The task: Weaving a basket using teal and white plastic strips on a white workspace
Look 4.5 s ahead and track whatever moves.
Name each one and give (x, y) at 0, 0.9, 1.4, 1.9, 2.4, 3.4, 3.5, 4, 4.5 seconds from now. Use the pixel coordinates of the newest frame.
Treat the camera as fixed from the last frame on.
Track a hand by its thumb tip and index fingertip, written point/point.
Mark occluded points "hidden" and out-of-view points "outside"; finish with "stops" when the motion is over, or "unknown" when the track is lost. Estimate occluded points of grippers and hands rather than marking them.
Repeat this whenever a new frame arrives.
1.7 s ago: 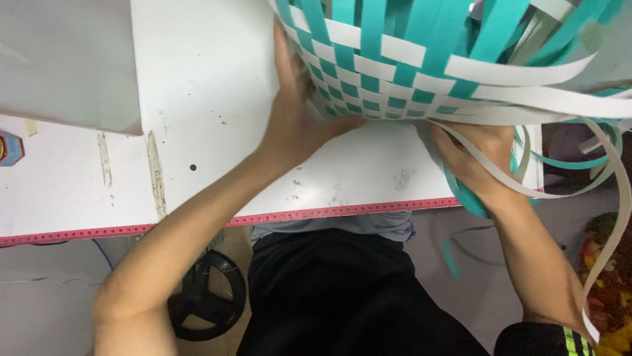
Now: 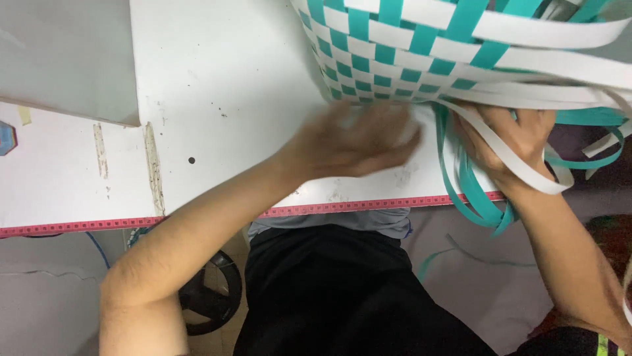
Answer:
teal and white woven basket: (415, 49) (419, 29) (420, 27) (417, 24) (412, 31) (419, 43) (420, 46) stops
left hand: (361, 108)/(414, 116) (449, 83)/(472, 61) (456, 70)/(482, 44) (455, 67)/(480, 41) (448, 77)/(470, 56) (465, 85)/(470, 71) (466, 87)/(472, 72) (448, 109)/(463, 87) (444, 111)/(455, 92)
right hand: (453, 103)/(453, 92) (491, 80)/(505, 66) (481, 89)/(494, 69) (483, 79)/(494, 77) (467, 99)/(469, 115) (469, 102)/(456, 117) (461, 101)/(454, 115) (470, 109)/(452, 104) (464, 110)/(458, 102)

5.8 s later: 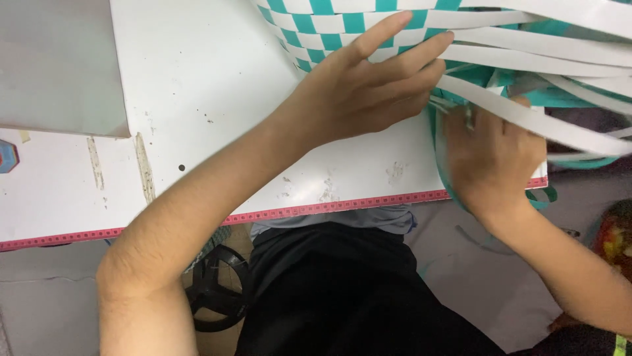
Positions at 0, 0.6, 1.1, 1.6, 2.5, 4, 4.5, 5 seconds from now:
teal and white woven basket: (395, 32) (396, 32) (396, 27) (396, 29) (396, 32) (401, 26) (403, 25) (412, 30)
left hand: (432, 79)/(428, 66) (432, 76)/(423, 70) (431, 86)/(427, 63) (429, 80)/(427, 59) (442, 65)/(411, 90) (413, 81)/(422, 61) (406, 85)/(433, 70) (418, 95)/(429, 74)
right hand: (476, 104)/(465, 128) (445, 85)/(437, 103) (443, 75)/(436, 81) (441, 97)/(442, 100) (451, 84)/(463, 100) (462, 73)/(451, 76) (458, 70)/(457, 64) (456, 85)/(465, 117)

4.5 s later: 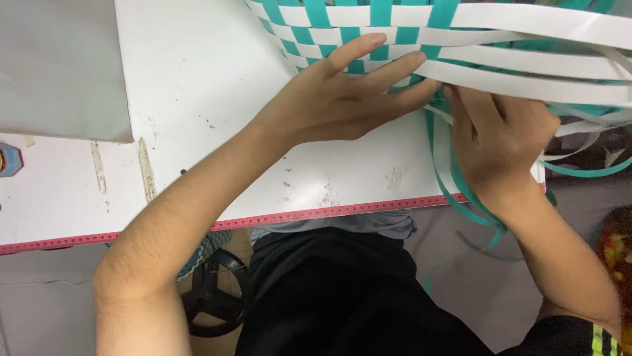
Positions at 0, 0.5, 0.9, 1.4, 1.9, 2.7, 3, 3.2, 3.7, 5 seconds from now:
left hand: (403, 93)/(429, 79) (415, 103)/(425, 83) (401, 97)/(420, 74) (403, 109)/(446, 137) (433, 70)/(442, 46) (427, 78)/(430, 54) (423, 79)/(437, 50) (425, 82)/(449, 59) (434, 94)/(442, 71) (340, 84)/(329, 58)
right hand: (453, 79)/(453, 74) (452, 94)/(461, 124) (454, 95)/(467, 92) (455, 70)/(467, 72) (460, 70)/(451, 79) (441, 82)/(462, 52) (442, 84)/(464, 62) (450, 84)/(466, 82) (460, 84)/(470, 98) (430, 79)/(460, 99)

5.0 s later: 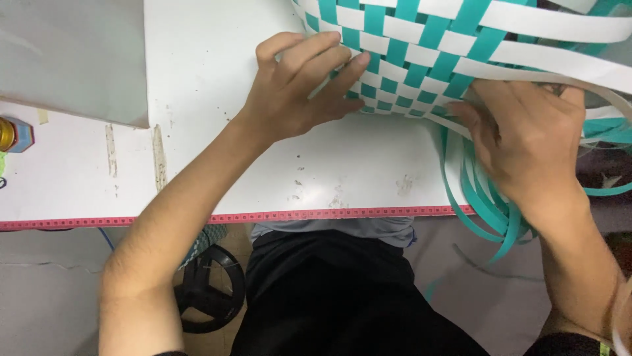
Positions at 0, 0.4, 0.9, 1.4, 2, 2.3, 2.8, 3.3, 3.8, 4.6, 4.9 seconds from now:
teal and white woven basket: (430, 54) (438, 49) (447, 43) (452, 38) (448, 38) (452, 40) (449, 44) (452, 44) (456, 42) (451, 43) (443, 60)
left hand: (368, 88)/(362, 61) (424, 67)/(450, 53) (501, 67)/(525, 41) (478, 69)/(501, 30) (477, 50)/(468, 49) (476, 59)/(467, 55) (482, 57)/(477, 62) (476, 33)/(463, 59) (481, 38)/(513, 56) (488, 24)/(486, 77) (419, 156)/(427, 146)
right hand: (453, 91)/(482, 113) (456, 93)/(480, 116) (459, 99)/(507, 101) (473, 82)/(501, 87) (472, 90)/(499, 95) (475, 88)/(488, 53) (494, 77)/(503, 90) (487, 93)/(505, 80) (535, 61)/(503, 74) (475, 118)/(495, 118) (460, 112)/(480, 119)

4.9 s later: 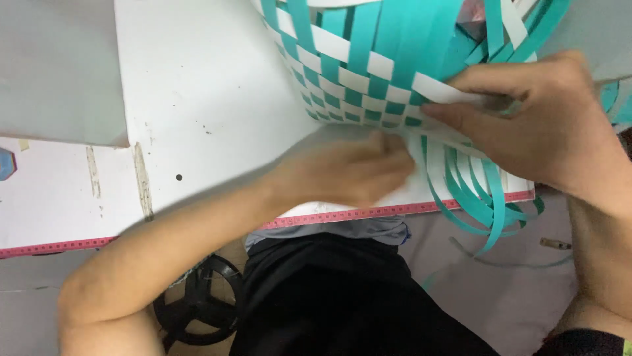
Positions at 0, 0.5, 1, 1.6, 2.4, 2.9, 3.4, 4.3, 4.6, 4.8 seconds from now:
teal and white woven basket: (405, 61) (385, 50) (394, 46) (400, 46) (388, 44) (385, 48) (384, 54) (394, 55) (392, 57) (388, 59)
left hand: (389, 158)/(397, 148) (400, 113)/(392, 108) (402, 134)/(426, 109) (316, 36)/(332, 13) outside outside outside (361, 6)/(356, 15) (355, 25)/(374, 1) (363, 38)/(365, 23)
right hand: (427, 112)/(447, 117) (425, 66)/(457, 65) (430, 91)/(443, 89) (436, 101)/(443, 96) (436, 98)/(446, 97) (436, 108)/(437, 93) (409, 59)/(418, 34) (391, 82)/(401, 78) (390, 77)/(410, 86) (389, 79)/(405, 74)

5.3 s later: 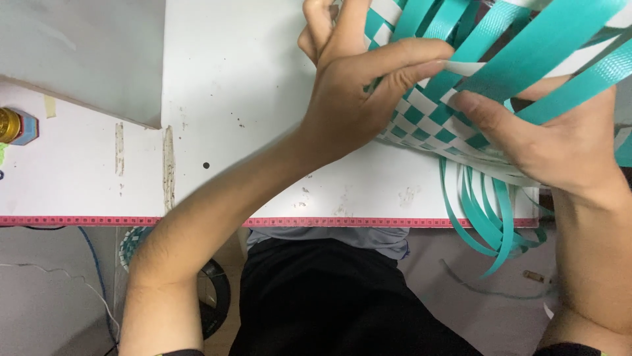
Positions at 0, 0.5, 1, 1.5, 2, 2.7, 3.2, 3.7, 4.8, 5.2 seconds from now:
teal and white woven basket: (456, 79) (471, 79) (462, 75) (463, 74) (464, 78) (463, 78) (462, 77) (467, 73) (466, 74) (484, 73)
left hand: (429, 52)/(448, 56) (450, 69)/(463, 90) (451, 44)/(456, 63) (474, 104)/(447, 90) (457, 78)/(428, 88) (452, 123)/(432, 114) (428, 157)/(390, 149) (417, 69)/(425, 42) (445, 173)/(483, 74) (514, 58)/(556, 54)
right hand: (453, 91)/(467, 100) (453, 91)/(471, 77) (443, 100)/(461, 110) (467, 98)/(465, 86) (486, 89)/(511, 133) (485, 75)/(508, 123) (489, 65)/(513, 108) (493, 61)/(522, 113) (495, 45)/(510, 92) (504, 79)/(525, 117)

